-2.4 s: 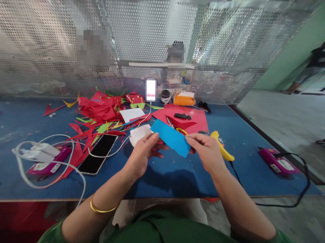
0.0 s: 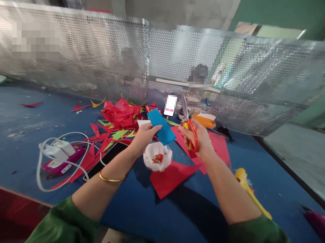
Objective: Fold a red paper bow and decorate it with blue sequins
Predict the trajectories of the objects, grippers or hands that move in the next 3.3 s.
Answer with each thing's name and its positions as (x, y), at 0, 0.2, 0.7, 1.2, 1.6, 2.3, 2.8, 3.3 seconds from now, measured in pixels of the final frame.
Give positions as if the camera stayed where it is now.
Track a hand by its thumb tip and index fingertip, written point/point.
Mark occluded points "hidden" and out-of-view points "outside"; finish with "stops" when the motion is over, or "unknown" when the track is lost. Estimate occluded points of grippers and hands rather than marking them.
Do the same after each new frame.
blue paper piece: (161, 126) (156, 125) (158, 126) (158, 127) (157, 128) (144, 119) (139, 117) (140, 116)
scissors with red and yellow handles: (188, 126) (178, 131) (180, 131) (177, 133) (175, 132) (175, 136) (172, 139) (172, 140)
left hand: (165, 124)/(163, 130) (159, 124)/(158, 130) (166, 131)/(164, 135) (166, 136)/(165, 138) (165, 135)/(165, 138) (156, 126)/(155, 128) (154, 125)/(151, 125) (155, 125)/(153, 126)
right hand: (178, 128)/(185, 124) (169, 134)/(175, 130) (169, 134)/(177, 130) (167, 136)/(173, 132) (166, 136)/(172, 135) (168, 143)/(170, 133) (169, 148)/(169, 136) (169, 148)/(166, 137)

